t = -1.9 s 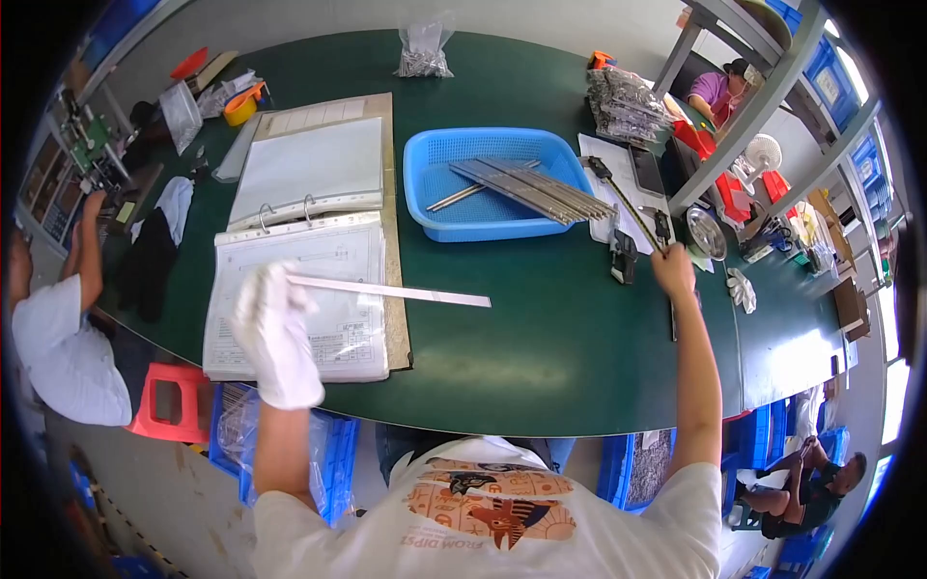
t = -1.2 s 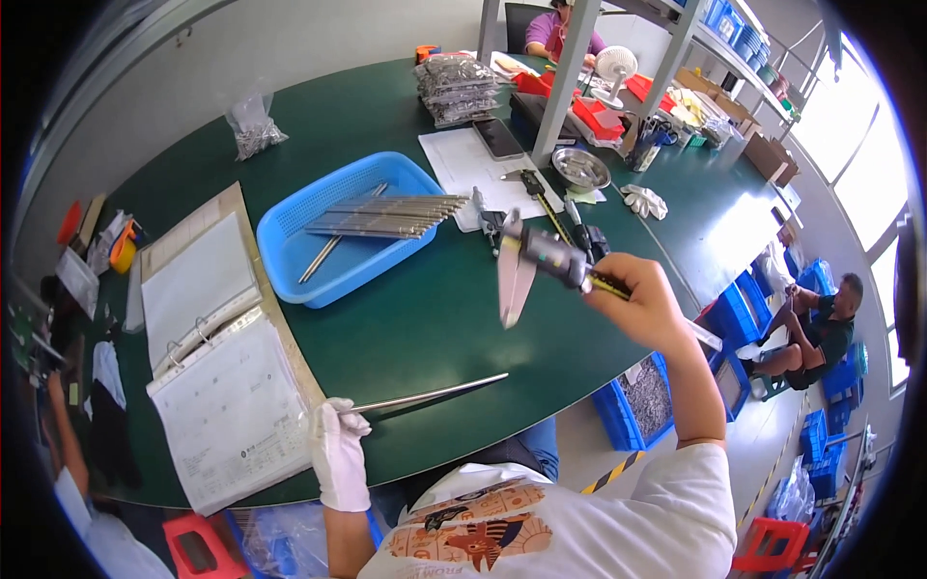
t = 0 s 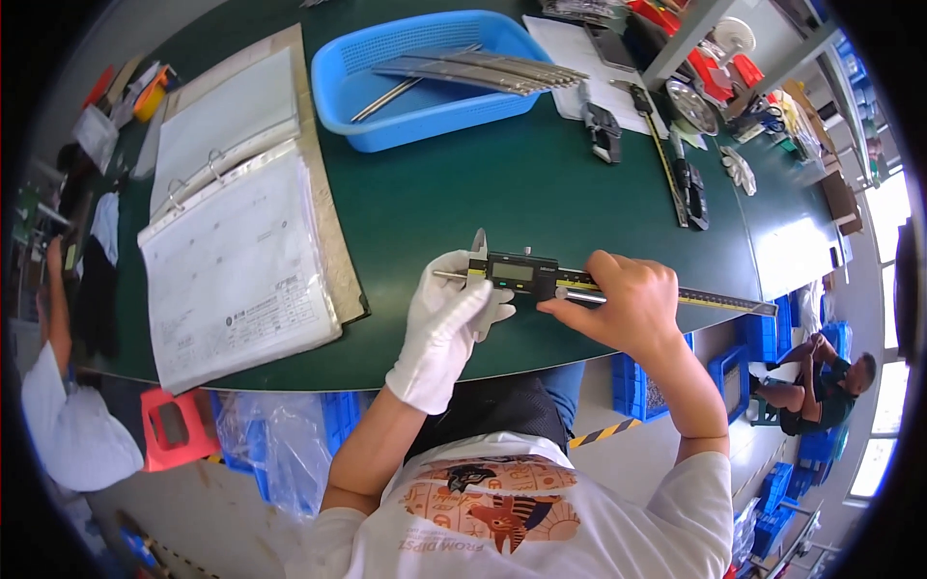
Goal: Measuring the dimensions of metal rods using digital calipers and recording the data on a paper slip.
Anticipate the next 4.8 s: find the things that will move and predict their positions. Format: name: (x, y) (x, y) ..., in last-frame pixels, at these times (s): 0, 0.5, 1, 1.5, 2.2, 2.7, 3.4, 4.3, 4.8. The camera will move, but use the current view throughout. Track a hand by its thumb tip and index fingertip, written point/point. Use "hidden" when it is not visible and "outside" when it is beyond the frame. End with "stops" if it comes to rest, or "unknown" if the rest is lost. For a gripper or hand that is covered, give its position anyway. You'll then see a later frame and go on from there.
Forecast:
thin metal rod: (524, 288) (514, 294) (540, 286) (545, 282) (526, 283) (521, 299) (513, 300) (515, 303) (493, 289)
long digital caliper: (616, 288) (612, 304) (668, 287) (668, 302) (723, 298) (692, 241) (630, 359) (594, 336) (593, 358)
left hand: (480, 276)/(476, 258) (484, 288)/(464, 263) (456, 274)/(482, 252) (453, 256)/(486, 246) (437, 257)/(494, 260) (434, 257)/(487, 275) (421, 266)/(490, 282) (395, 274)/(466, 293) (380, 267)/(462, 281)
right hand: (550, 302)/(605, 288) (540, 318)/(598, 307) (594, 313)/(673, 290) (633, 313)/(665, 236) (688, 333)/(734, 256) (705, 271)/(751, 242) (686, 356)/(743, 304) (679, 338)/(727, 318) (658, 372)/(704, 353)

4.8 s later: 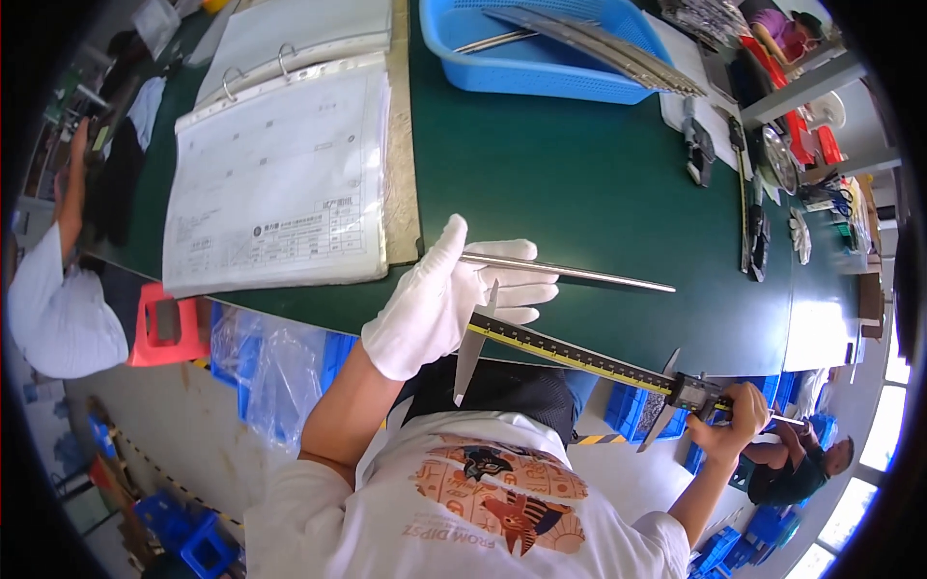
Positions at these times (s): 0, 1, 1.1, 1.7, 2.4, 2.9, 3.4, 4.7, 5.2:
thin metal rod: (569, 272) (573, 298) (568, 302) (552, 301) (569, 298) (553, 305) (541, 309) (522, 303) (526, 304)
long digital caliper: (626, 371) (591, 374) (565, 373) (562, 367) (592, 373) (563, 371) (573, 370) (588, 369) (547, 367)
left hand: (457, 211)/(534, 253) (460, 224)/(530, 277) (447, 228)/(517, 274) (416, 223)/(483, 264) (447, 224)/(515, 272) (423, 224)/(487, 262) (418, 221)/(478, 258) (415, 222)/(463, 252) (405, 216)/(456, 252)
right hand: (683, 407)/(728, 403) (649, 415)/(701, 395) (641, 413)/(693, 395) (651, 425)/(699, 366) (670, 418)/(721, 404) (670, 416)/(703, 401) (674, 420)/(702, 370) (675, 421)/(693, 368) (696, 423)/(702, 400)

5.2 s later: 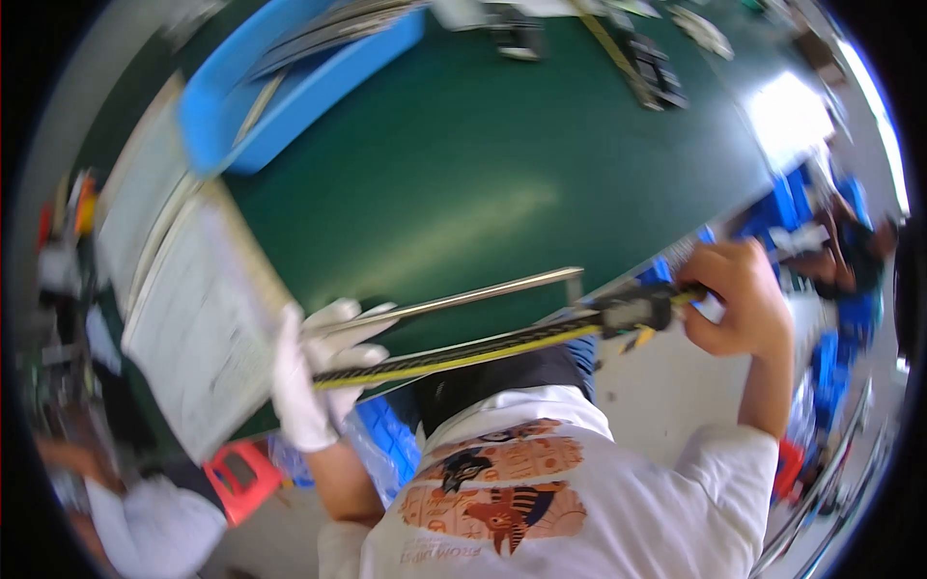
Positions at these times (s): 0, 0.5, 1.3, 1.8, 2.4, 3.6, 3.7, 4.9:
thin metal rod: (439, 303) (419, 302) (441, 304) (446, 311) (445, 312) (435, 309) (435, 309) (432, 295)
long digital caliper: (500, 345) (559, 314) (537, 334) (505, 355) (502, 355) (503, 351) (503, 350) (497, 326)
left hand: (286, 306)/(345, 303) (275, 300)/(376, 289) (293, 298)/(377, 302) (286, 308)/(355, 307) (281, 308)/(347, 309) (276, 306)/(339, 306) (276, 306)/(339, 306) (278, 312)/(350, 304)
right hand: (698, 313)/(690, 286) (678, 322)/(700, 282) (675, 325)/(691, 276) (671, 338)/(683, 289) (675, 340)/(674, 291) (673, 349)/(667, 290) (673, 349)/(667, 290) (655, 301)/(639, 259)

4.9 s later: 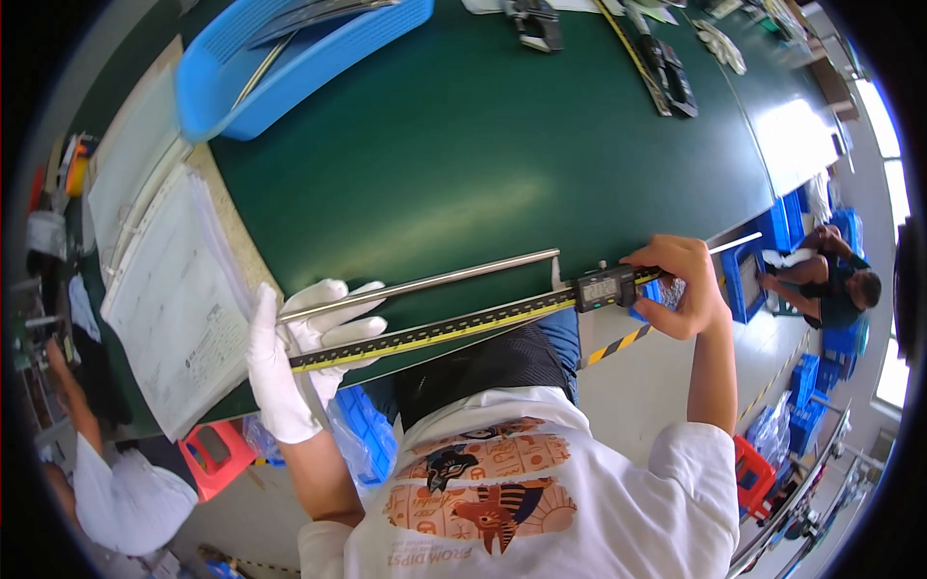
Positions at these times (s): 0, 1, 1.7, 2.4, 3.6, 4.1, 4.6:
long digital caliper: (482, 320) (550, 271) (560, 271) (487, 322) (558, 265) (564, 256) (559, 262)
left hand: (256, 293)/(331, 289) (282, 269)/(382, 274) (281, 267)/(378, 272) (259, 284)/(334, 286) (290, 264)/(385, 268) unknown
right hand: (646, 307)/(633, 262) (665, 290)/(662, 244) (667, 292)/(666, 245) (648, 311)/(638, 265) (664, 276)/(656, 241) (664, 265)/(652, 240) (659, 267)/(652, 241)

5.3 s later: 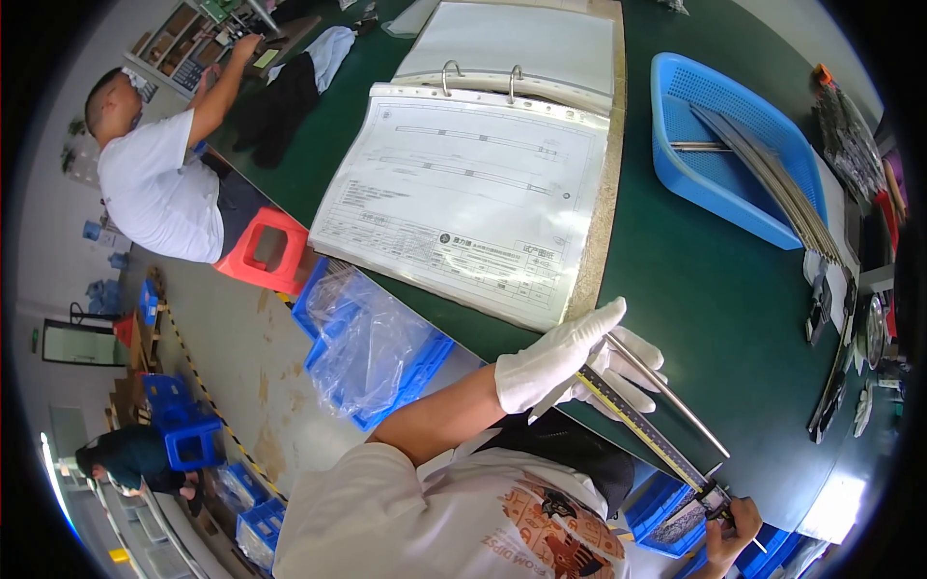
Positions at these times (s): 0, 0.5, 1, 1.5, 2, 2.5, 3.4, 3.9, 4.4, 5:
thin metal rod: (672, 397) (676, 395) (677, 393) (676, 397) (679, 388) (655, 341) (618, 381) (554, 357) (585, 388) (588, 407)
long digital caliper: (671, 455) (682, 481) (708, 475) (700, 477) (687, 468) (757, 490) (774, 507) (748, 489) (721, 516) (715, 516)
left hand: (622, 297)/(655, 364) (621, 314)/(660, 371) (608, 328)/(663, 366) (611, 332)/(667, 370) (611, 320)/(663, 358) (549, 194)/(580, 281) (663, 407)/(658, 394) (597, 393)/(589, 381) (604, 415)/(620, 398) (598, 431)/(625, 416)
right hand: (709, 523)/(733, 501) (711, 528)/(730, 511) (677, 482)/(714, 452) (656, 477)/(696, 462) (639, 463)/(689, 470) (730, 472)/(753, 481) (761, 512)/(770, 516) (714, 498)/(757, 475) (702, 516)/(732, 489) (694, 521)/(726, 493)

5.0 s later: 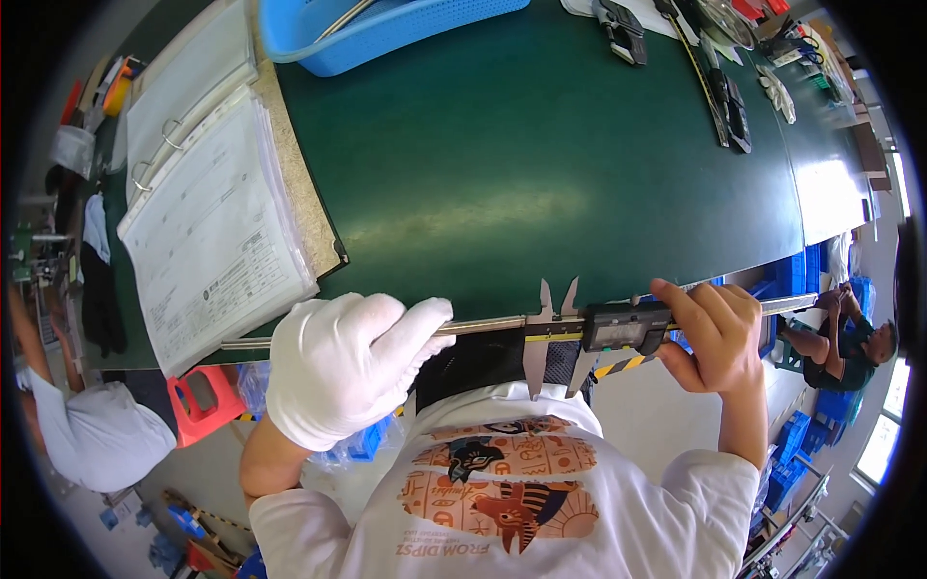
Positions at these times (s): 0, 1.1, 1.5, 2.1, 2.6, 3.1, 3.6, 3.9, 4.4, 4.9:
thin metal rod: (388, 334) (380, 336) (367, 331) (370, 331) (362, 350) (380, 354) (377, 347) (376, 348) (388, 338) (425, 314)
long digital caliper: (678, 317) (652, 326) (703, 295) (733, 252) (720, 11) outside (670, 3) (664, 3) (664, 55) (664, 55)
left hand: (431, 343)/(435, 311) (424, 346)/(434, 315) (425, 336)/(424, 310) (419, 329)/(413, 301) (405, 342)/(401, 314) (421, 344)/(431, 315) (418, 334)/(423, 298) (418, 334)/(420, 297) (439, 336)/(436, 308) (469, 323)/(452, 299)
right hand: (656, 339)/(668, 284) (648, 339)/(667, 292) (657, 329)/(681, 281) (682, 271)/(738, 260) (705, 1)/(714, 12) outside outside outside (679, 114)/(668, 137) (565, 305)/(574, 300)

